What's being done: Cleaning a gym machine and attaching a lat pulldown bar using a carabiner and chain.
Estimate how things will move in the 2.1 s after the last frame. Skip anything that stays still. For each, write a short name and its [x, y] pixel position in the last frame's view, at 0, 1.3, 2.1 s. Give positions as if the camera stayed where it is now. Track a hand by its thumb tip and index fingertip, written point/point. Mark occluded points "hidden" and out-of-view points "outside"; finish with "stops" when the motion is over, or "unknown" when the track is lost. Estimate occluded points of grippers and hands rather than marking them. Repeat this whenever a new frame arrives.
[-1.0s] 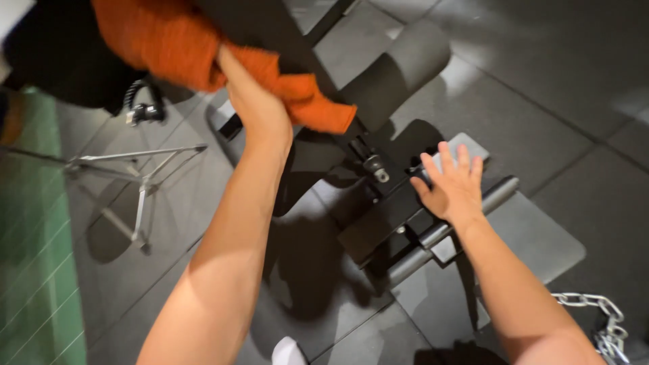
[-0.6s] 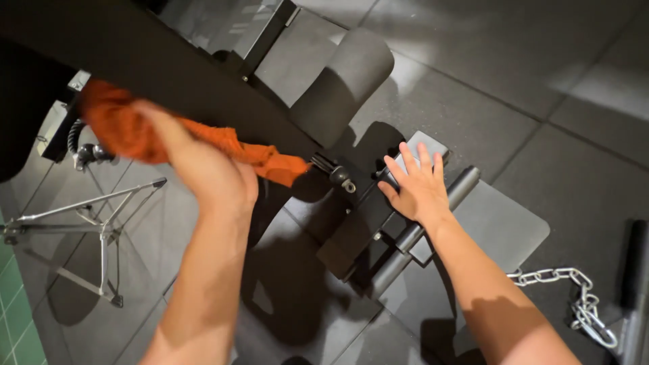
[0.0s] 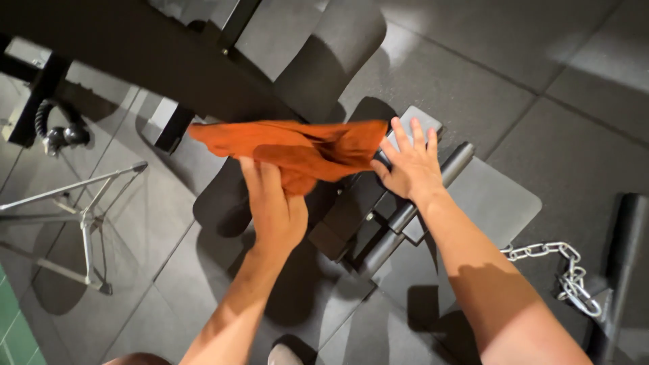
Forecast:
orange cleaning cloth: [289, 150] [330, 285] [330, 285]
metal chain with carabiner: [566, 269] [511, 261] [489, 316]
left hand: [292, 171]/[274, 143] [418, 324]/[408, 275] [471, 253]/[491, 272]
right hand: [373, 166]/[378, 134] [491, 259]/[508, 243] [476, 340]/[485, 332]

